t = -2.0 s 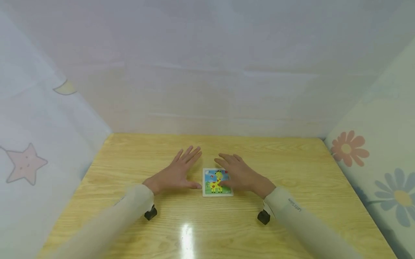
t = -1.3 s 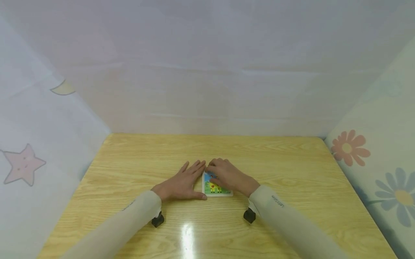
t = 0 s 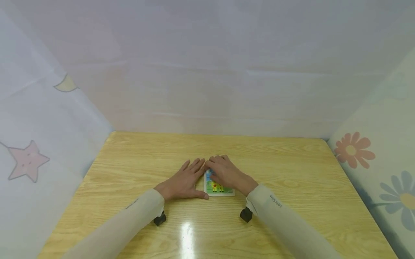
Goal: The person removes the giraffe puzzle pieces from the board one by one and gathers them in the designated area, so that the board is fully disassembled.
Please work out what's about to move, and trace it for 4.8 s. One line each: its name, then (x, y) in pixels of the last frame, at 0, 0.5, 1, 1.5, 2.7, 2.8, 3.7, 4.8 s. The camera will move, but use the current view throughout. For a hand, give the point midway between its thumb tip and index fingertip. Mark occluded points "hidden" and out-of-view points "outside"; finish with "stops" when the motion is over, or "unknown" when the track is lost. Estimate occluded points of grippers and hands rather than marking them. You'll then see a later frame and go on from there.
blue sky corner puzzle piece with white cloud: (209, 173) (219, 169) (239, 167) (240, 169) hidden hidden hidden hidden
puzzle piece with giraffe head: (219, 174) (219, 174) (219, 174) (219, 174) (219, 174) (218, 174) (218, 172) (241, 167)
right hand: (202, 173) (212, 167) (233, 165) (234, 165) (209, 176) (209, 176) (211, 172) (237, 164)

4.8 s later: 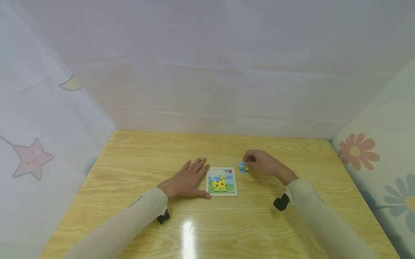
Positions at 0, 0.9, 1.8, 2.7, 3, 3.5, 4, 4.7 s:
puzzle piece with giraffe head: (244, 167) (253, 168) hidden (255, 168) stops
blue corner puzzle piece with red sun: (230, 173) (230, 173) (230, 173) (229, 175) (229, 174) (229, 172) (248, 160) (266, 168)
right hand: (239, 164) (247, 165) (223, 173) (221, 177) (221, 178) (222, 174) (239, 161) (258, 165)

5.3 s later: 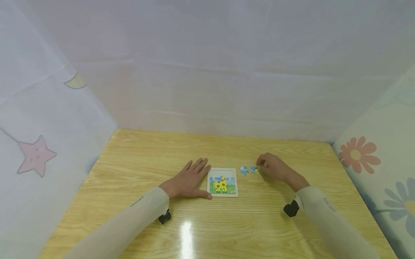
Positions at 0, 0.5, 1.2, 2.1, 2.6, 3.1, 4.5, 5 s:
blue-green edge puzzle piece with giraffe rump: (214, 182) (214, 182) (214, 182) (215, 181) (217, 182) (217, 182) (222, 175) (243, 177)
right hand: (252, 167) (224, 174) (210, 182) (208, 182) (209, 185) (209, 185) (218, 172) (239, 177)

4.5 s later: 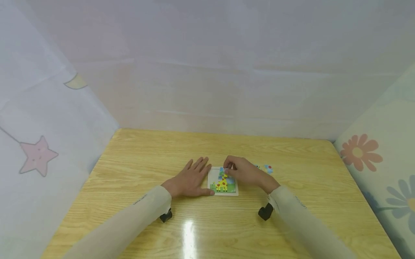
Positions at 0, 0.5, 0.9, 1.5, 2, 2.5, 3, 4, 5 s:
blue-green edge puzzle piece with giraffe rump: (222, 173) (244, 176) (247, 180) hidden hidden hidden hidden (248, 181) (248, 181)
center puzzle piece with giraffe neck: (224, 182) (224, 182) (224, 182) (224, 182) (224, 182) (223, 180) (224, 178) (243, 167) (261, 180)
right hand: (219, 171) (240, 176) (243, 179) (230, 176) (217, 180) (217, 181) (216, 182) (233, 167) (253, 177)

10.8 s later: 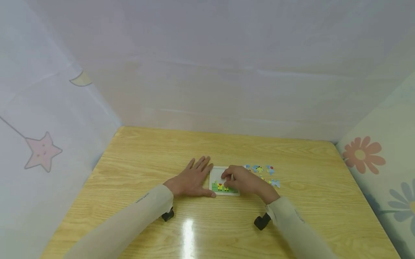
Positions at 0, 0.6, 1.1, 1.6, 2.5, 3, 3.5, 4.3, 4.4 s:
green corner puzzle piece with giraffe hind leg: (217, 187) (217, 187) (216, 187) (216, 185) (239, 187) (249, 193) (251, 195) stops
right hand: (218, 181) (210, 185) (210, 187) (209, 185) (235, 185) (243, 190) (245, 189) (233, 186) (230, 186)

